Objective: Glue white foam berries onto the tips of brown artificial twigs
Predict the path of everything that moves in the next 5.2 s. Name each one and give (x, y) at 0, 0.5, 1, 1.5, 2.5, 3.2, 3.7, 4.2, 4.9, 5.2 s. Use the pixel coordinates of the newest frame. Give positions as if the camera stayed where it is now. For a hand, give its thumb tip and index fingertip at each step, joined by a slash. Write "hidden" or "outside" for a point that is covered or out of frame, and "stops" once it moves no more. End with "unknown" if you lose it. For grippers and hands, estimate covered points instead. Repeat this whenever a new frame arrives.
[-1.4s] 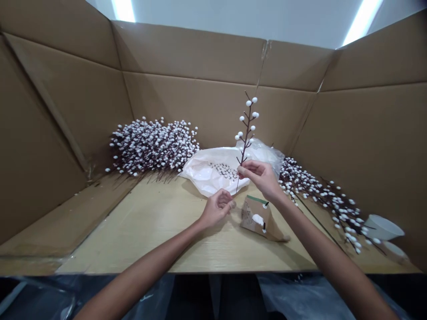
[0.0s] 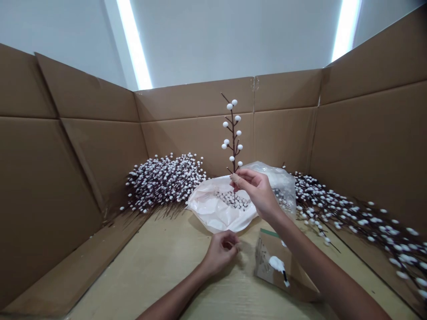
brown artificial twig with white berries: (234, 148) (233, 150) (232, 152) (232, 153) (233, 154) (250, 135) (283, 104) (290, 110) (247, 120) (240, 123)
white foam berry: hidden hidden hidden hidden hidden hidden hidden hidden (242, 176) (240, 164)
left hand: (242, 244)/(239, 246) (244, 245)/(239, 244) (245, 245)/(238, 249) (243, 247)/(232, 248) (241, 241)/(239, 251) (234, 223)/(234, 229) (233, 201)/(237, 205) (239, 200)/(239, 199) (238, 177)/(237, 171) (237, 166)/(236, 160)
right hand: (231, 177)/(233, 178) (231, 177)/(232, 179) (231, 178)/(232, 180) (231, 178)/(232, 181) (236, 174)/(235, 173) (249, 166)/(249, 167) (281, 145)/(281, 151) (286, 141)/(287, 147) (260, 158)/(261, 163) (256, 163)/(258, 167)

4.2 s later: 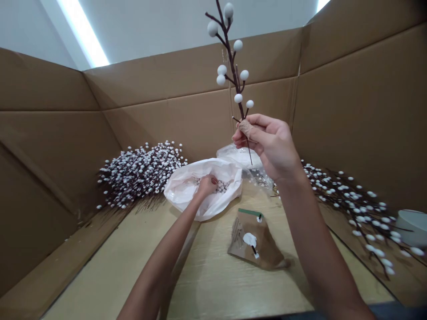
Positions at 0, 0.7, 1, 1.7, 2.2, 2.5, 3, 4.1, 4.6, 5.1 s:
brown artificial twig with white berries: (236, 80) (184, 98) (172, 102) (167, 112) (164, 119) (164, 119) (164, 121) (165, 116) (163, 121) (164, 126)
white foam berry: hidden (198, 166) (191, 154) (191, 153) (190, 157) (191, 156) (192, 158) (193, 153) (192, 155) (194, 158)
left hand: (217, 187)/(218, 185) (192, 168)/(193, 161) (186, 157)/(185, 150) (188, 155)/(186, 146) (189, 159)/(187, 150) (191, 159)/(187, 151) (191, 161)/(188, 152) (191, 156)/(191, 149) (195, 158)/(192, 152) (194, 161)/(193, 154)
right hand: (236, 121)/(240, 129) (207, 145)/(212, 151) (199, 152)/(206, 156) (197, 156)/(197, 156) (193, 160)/(197, 158) (196, 159)/(196, 157) (196, 160)/(195, 157) (194, 157)/(202, 159) (200, 159)/(198, 158) (202, 163)/(197, 159)

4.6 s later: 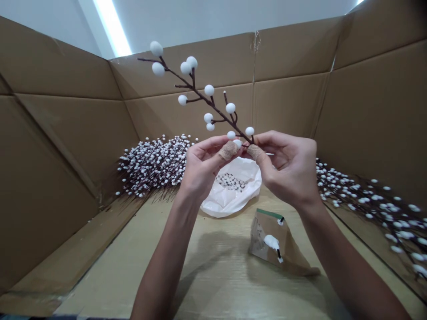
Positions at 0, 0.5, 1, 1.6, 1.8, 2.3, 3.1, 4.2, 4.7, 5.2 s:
brown artificial twig with white berries: (211, 105) (209, 111) (211, 112) (211, 96) (200, 109) (180, 124) (215, 135) (221, 153) (200, 134) (184, 130)
white foam berry: (238, 144) (237, 147) (239, 148) (232, 146) (224, 149) (210, 158) (208, 171) (212, 177) (194, 171) (179, 180)
left hand: (242, 147)/(236, 141) (238, 150)/(236, 143) (243, 151)/(241, 145) (230, 152)/(232, 139) (212, 148)/(219, 131) (191, 131)/(197, 130) (228, 144)/(227, 145) (231, 146)/(230, 150) (210, 144)/(213, 149) (194, 147)/(198, 152)
right hand: (244, 149)/(242, 148) (244, 154)/(239, 150) (245, 152)/(240, 151) (240, 150)/(238, 150) (232, 157)/(229, 155) (224, 168)/(219, 162) (231, 163)/(232, 151) (233, 158)/(237, 154) (231, 164)/(232, 172) (225, 192)/(228, 190)

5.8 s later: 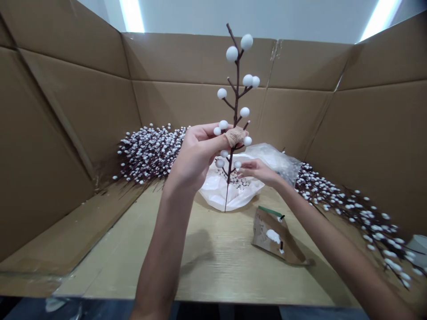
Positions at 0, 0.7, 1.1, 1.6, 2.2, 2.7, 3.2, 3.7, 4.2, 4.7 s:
brown artificial twig with white berries: (236, 121) (251, 135) (261, 137) (271, 140) (269, 141) (264, 142) (263, 143) (264, 145) (277, 149) (276, 148)
white foam berry: (220, 163) (237, 165) (245, 167) (249, 170) hidden hidden hidden hidden hidden hidden
white foam berry: (238, 165) (281, 143) (291, 138) (294, 139) (287, 143) (273, 148) (271, 148) (272, 146) hidden hidden
left hand: (242, 132)/(244, 140) (261, 142)/(259, 146) (271, 148)/(268, 152) (280, 153)/(275, 155) (282, 156)/(275, 157) (279, 154)/(270, 159) (278, 154)/(267, 159) (277, 157)/(269, 158) (275, 159)/(273, 166) (276, 158)/(270, 167)
right hand: (238, 171)/(234, 171) (283, 146)/(276, 141) (295, 144)/(288, 134) (300, 139)/(294, 137) (292, 141)/(286, 142) (277, 145)/(274, 145) (274, 148)/(272, 145) (285, 138)/(276, 136) (287, 133)/(282, 135) (280, 135)/(275, 137)

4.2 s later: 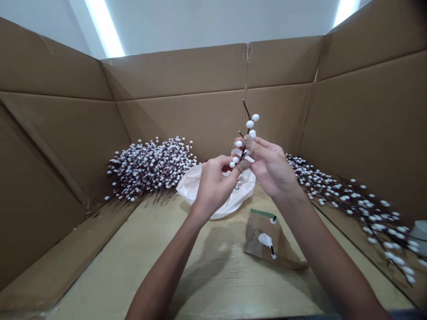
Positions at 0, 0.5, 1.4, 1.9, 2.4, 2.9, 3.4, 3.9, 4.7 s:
brown artificial twig with white berries: (243, 155) (242, 153) (281, 141) (283, 142) (278, 145) (261, 153) (259, 159) stops
white foam berry: hidden hidden (271, 173) (274, 174) (269, 176) (255, 184) (260, 188) (263, 189) (264, 183)
left hand: (244, 164)/(245, 172) (245, 163)/(244, 172) (230, 192)/(236, 192) (232, 192)/(236, 191) (232, 175)/(231, 171) (229, 138)/(231, 135) (228, 138)/(229, 133) (230, 138)/(233, 134) (231, 137)/(232, 135)
right hand: (244, 138)/(243, 141) (239, 141)/(238, 143) (276, 124)/(274, 128) (277, 123)/(273, 127) (273, 124)/(270, 130) (254, 140)/(253, 140) (246, 146)/(244, 143) stops

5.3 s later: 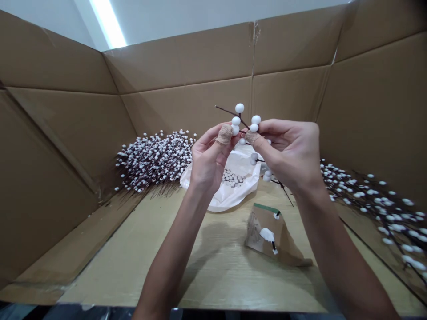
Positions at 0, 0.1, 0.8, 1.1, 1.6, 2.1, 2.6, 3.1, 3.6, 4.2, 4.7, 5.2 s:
brown artificial twig with white berries: (262, 151) (262, 152) (260, 154) (259, 155) (258, 155) (247, 154) (224, 157) (212, 157) (188, 161) (177, 174) (175, 181) (193, 194)
white foam berry: (266, 177) (267, 178) (266, 181) (265, 182) (264, 184) (244, 184) hidden hidden hidden hidden hidden hidden
white foam berry: (235, 130) (236, 131) (238, 133) (238, 136) (235, 133) (229, 132) (211, 142) hidden hidden hidden hidden hidden
white foam berry: hidden hidden hidden hidden hidden hidden hidden hidden hidden (230, 174) (224, 162) (237, 136)
left hand: (231, 127)/(229, 126) (231, 129)/(229, 128) (234, 132)/(233, 130) (236, 134)/(233, 131) (230, 132)/(232, 130) (214, 119)/(229, 124) (213, 128)/(219, 129) (205, 126)/(210, 130) (184, 129)/(190, 129) (187, 140)/(191, 142) (190, 145)/(193, 149) (220, 163)/(223, 162)
right hand: (244, 133)/(240, 135) (245, 134)/(241, 137) (241, 138)/(242, 143) (239, 139)/(242, 145) (237, 140)/(240, 144) (234, 141)/(237, 144) (220, 153)/(216, 153) (211, 163)/(209, 159) (225, 172)/(225, 178) (225, 185)/(228, 183) (224, 166)/(226, 160) (239, 139)/(237, 133)

